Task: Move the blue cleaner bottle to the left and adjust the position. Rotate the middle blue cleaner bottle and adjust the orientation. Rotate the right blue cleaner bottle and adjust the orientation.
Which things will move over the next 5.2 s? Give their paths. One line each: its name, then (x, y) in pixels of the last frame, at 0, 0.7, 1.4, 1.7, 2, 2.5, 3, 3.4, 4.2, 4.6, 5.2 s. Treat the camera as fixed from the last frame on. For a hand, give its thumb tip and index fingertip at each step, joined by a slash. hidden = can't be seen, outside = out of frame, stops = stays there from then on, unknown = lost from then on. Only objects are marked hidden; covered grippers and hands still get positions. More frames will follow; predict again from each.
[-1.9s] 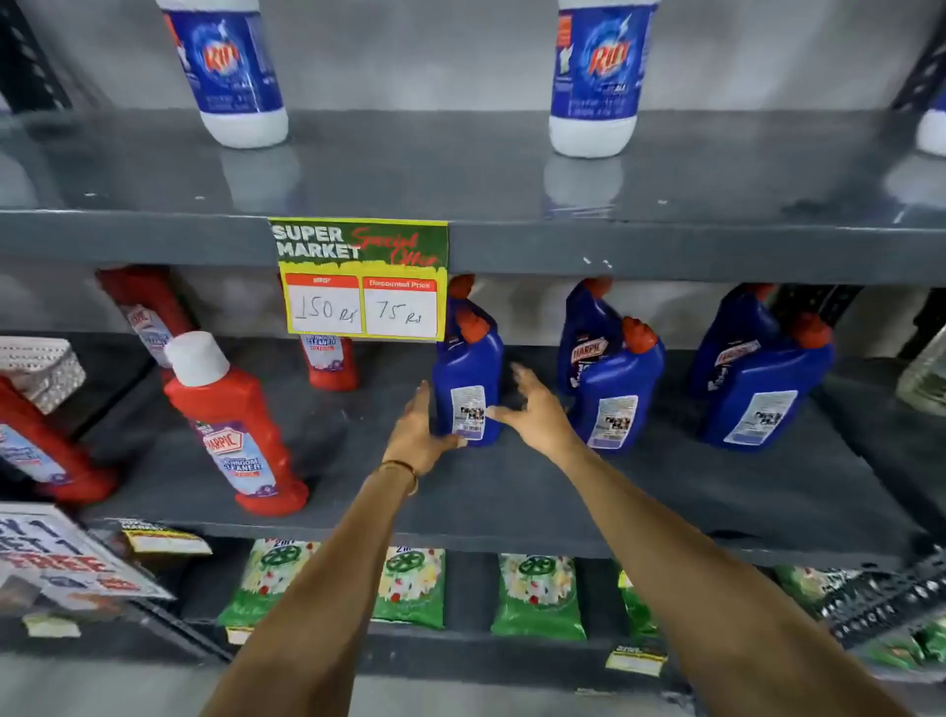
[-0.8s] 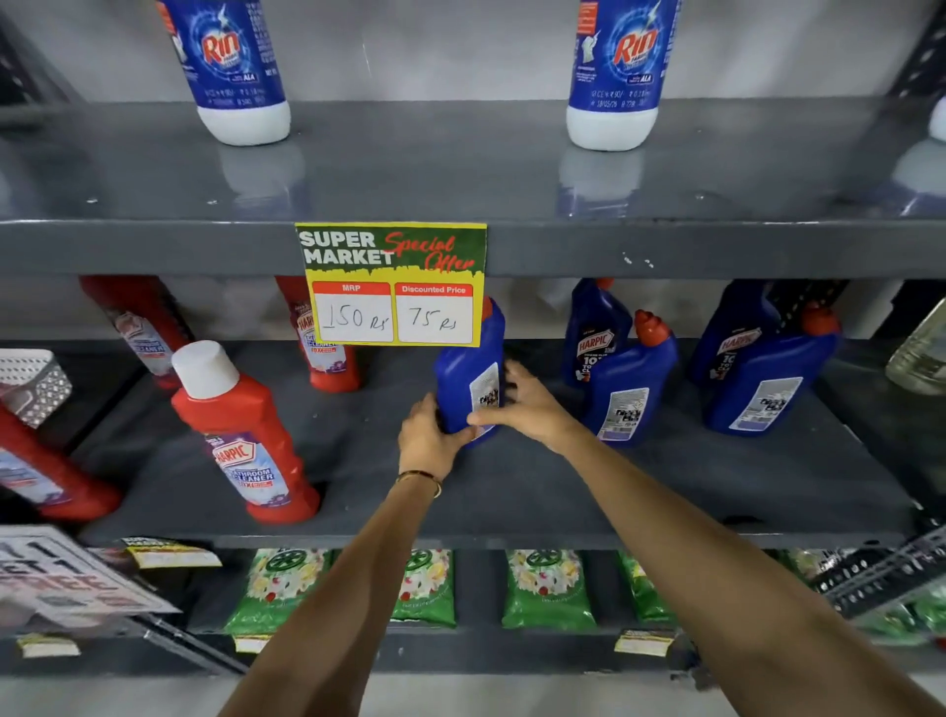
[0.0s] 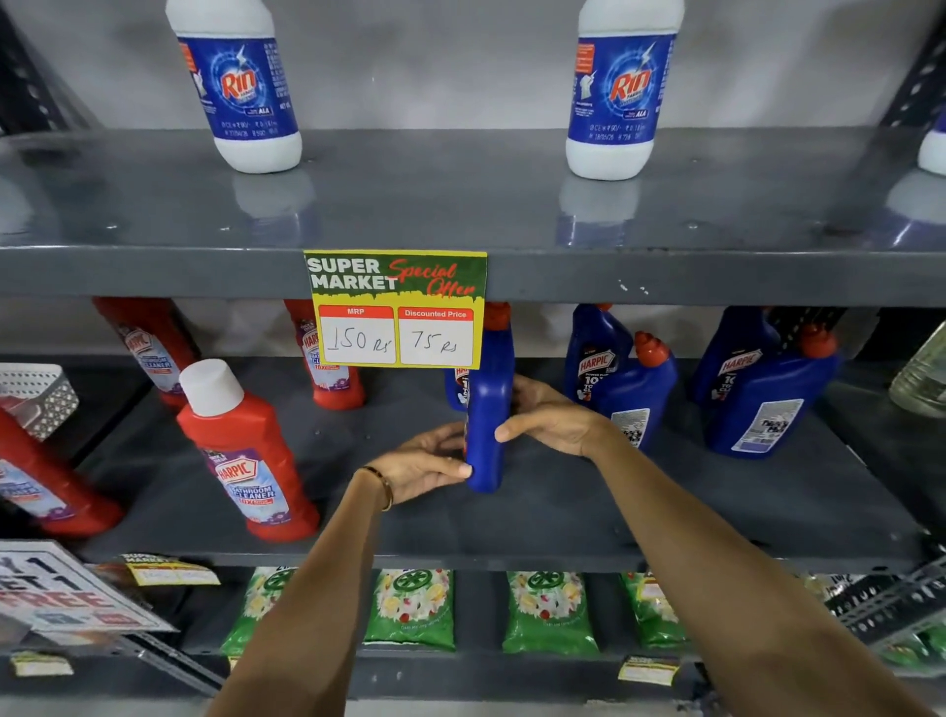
blue Harpic cleaner bottle: (489, 399) (463, 404) (464, 419) stops
blue Harpic cleaner bottle: (633, 396) (633, 396) (633, 396) (633, 396) (633, 396) (627, 400) (643, 380) (674, 386) (625, 396) (623, 408) (620, 408)
left hand: (472, 477)/(488, 433) (500, 459)/(442, 440) (486, 483)/(440, 473) (536, 475)/(509, 470) (592, 459)/(559, 435) (618, 464)/(594, 430) (637, 444)/(596, 419) (627, 455)/(618, 433) (638, 464)/(577, 432) (636, 467)/(585, 444) (687, 480)/(637, 474)
right hand: (492, 440)/(470, 392) (490, 423)/(485, 381) (524, 450)/(537, 413) (598, 482)/(610, 455) (647, 468)/(662, 442) (637, 454)/(628, 424) (624, 423)/(630, 380) (661, 416)/(651, 381) (658, 409)/(641, 375) (658, 415)/(639, 383) (755, 457)/(751, 447)

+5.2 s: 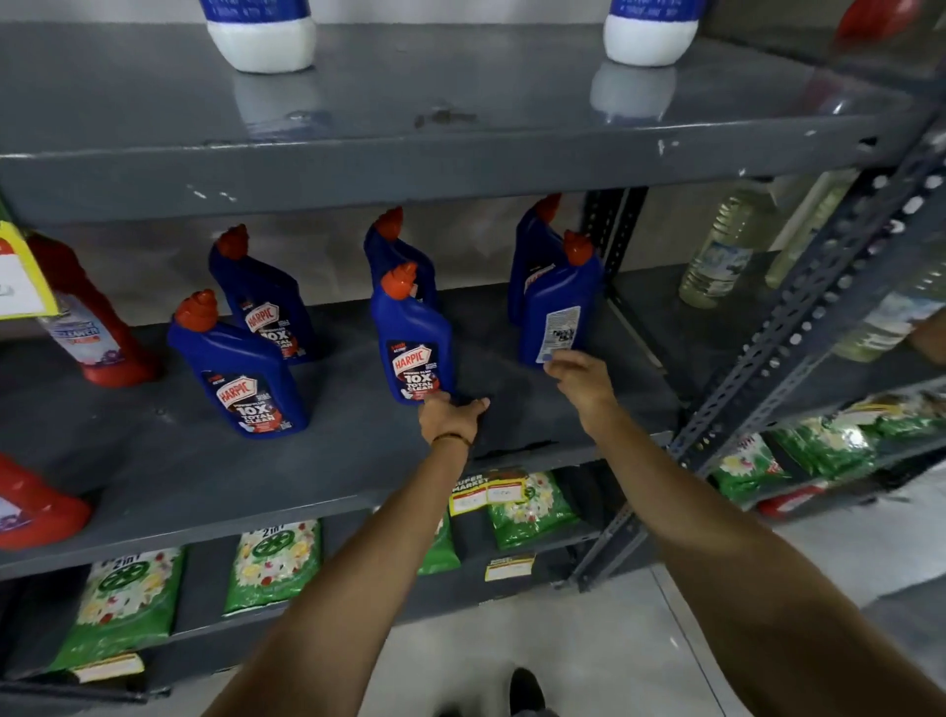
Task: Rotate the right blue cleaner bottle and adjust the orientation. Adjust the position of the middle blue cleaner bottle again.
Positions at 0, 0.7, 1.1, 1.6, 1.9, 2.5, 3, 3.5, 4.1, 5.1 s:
blue Harpic cleaner bottle: (560, 305) (556, 302) (560, 305) (594, 301) (589, 311) (567, 310) (564, 316) (568, 322) (597, 365) (596, 366)
left hand: (486, 398)/(448, 400) (553, 364)/(523, 337) (567, 361)/(532, 339) (573, 362)/(549, 340) (585, 382)/(582, 355) (572, 365)/(531, 352) (558, 368)/(530, 358) (558, 371)/(541, 369) (579, 417)/(558, 414) (530, 419)/(503, 417)
right hand: (544, 366)/(544, 358) (566, 341)/(575, 315) (581, 331)/(576, 308) (582, 337)/(575, 309) (593, 340)/(574, 313) (593, 327)/(584, 303) (582, 367)/(575, 343) (583, 363)/(576, 358) (611, 405)/(602, 396) (612, 423)/(629, 402)

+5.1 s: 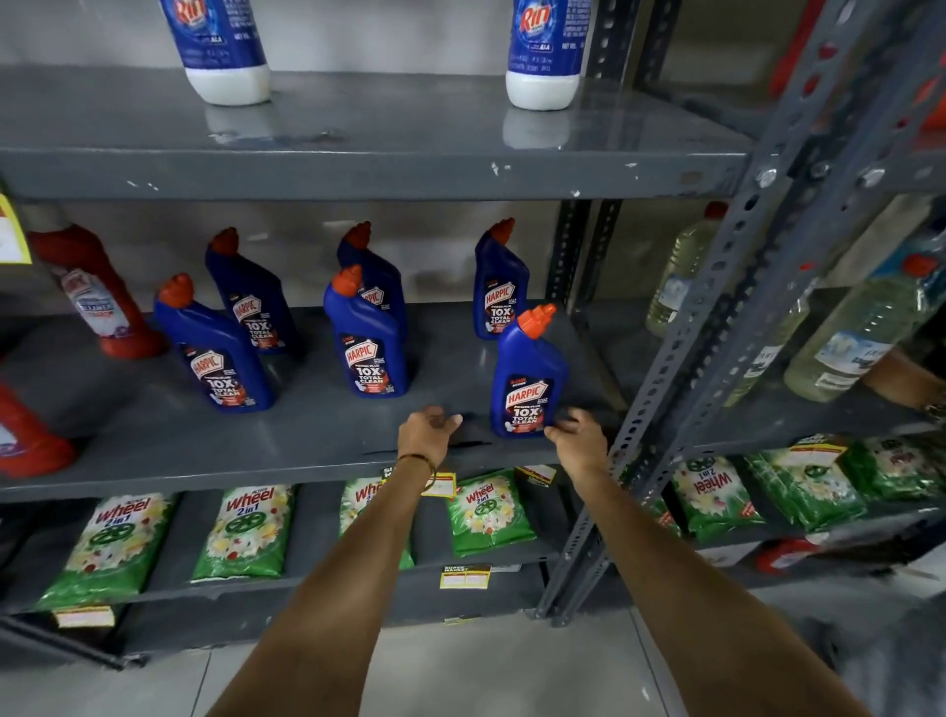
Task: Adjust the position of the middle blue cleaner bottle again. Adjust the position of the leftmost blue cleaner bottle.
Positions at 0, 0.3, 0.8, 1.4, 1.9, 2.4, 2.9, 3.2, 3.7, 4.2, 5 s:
blue Harpic cleaner bottle: (213, 349) (213, 349) (213, 349) (213, 349) (213, 349) (213, 349) (213, 349) (213, 349) (213, 349) (213, 349) (202, 374)
blue Harpic cleaner bottle: (365, 336) (365, 336) (365, 336) (365, 334) (364, 363) (362, 378) stops
left hand: (460, 416)/(441, 414) (396, 421)/(384, 427) (329, 394)/(326, 400) (353, 380)/(354, 376) (351, 404)/(345, 402) (349, 422)/(343, 420) (351, 427)/(343, 424) (337, 429)/(329, 427) (206, 432)/(215, 440) (185, 375)/(185, 380) (185, 399)/(193, 399)
right hand: (542, 430)/(565, 414) (520, 446)/(545, 435) (402, 409)/(423, 393) (389, 370)/(398, 361) (391, 399)/(399, 389) (391, 413)/(399, 406) (391, 415)/(401, 406) (393, 422)/(418, 413) (311, 457)/(327, 452) (245, 376)/(280, 366) (230, 394)/(253, 389)

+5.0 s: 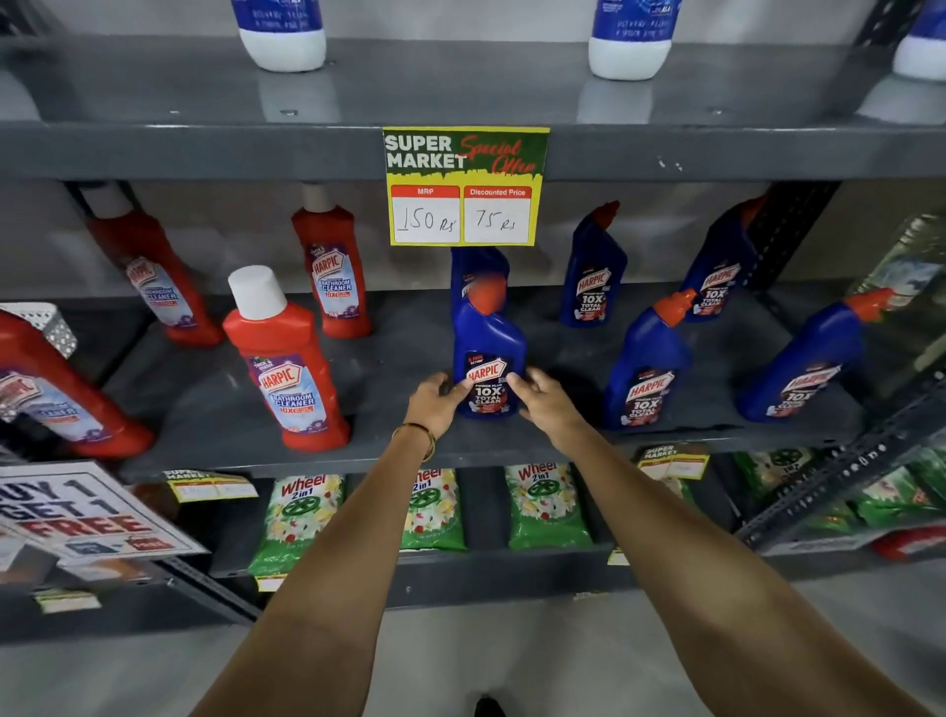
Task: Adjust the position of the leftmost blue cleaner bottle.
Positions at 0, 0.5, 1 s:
blue Harpic cleaner bottle: (488, 355) (493, 375) (494, 375)
left hand: (469, 380)/(456, 379) (473, 400)/(457, 400) (471, 404)/(444, 397)
right hand: (507, 375)/(509, 370) (511, 396)/(515, 390) (515, 402)/(525, 386)

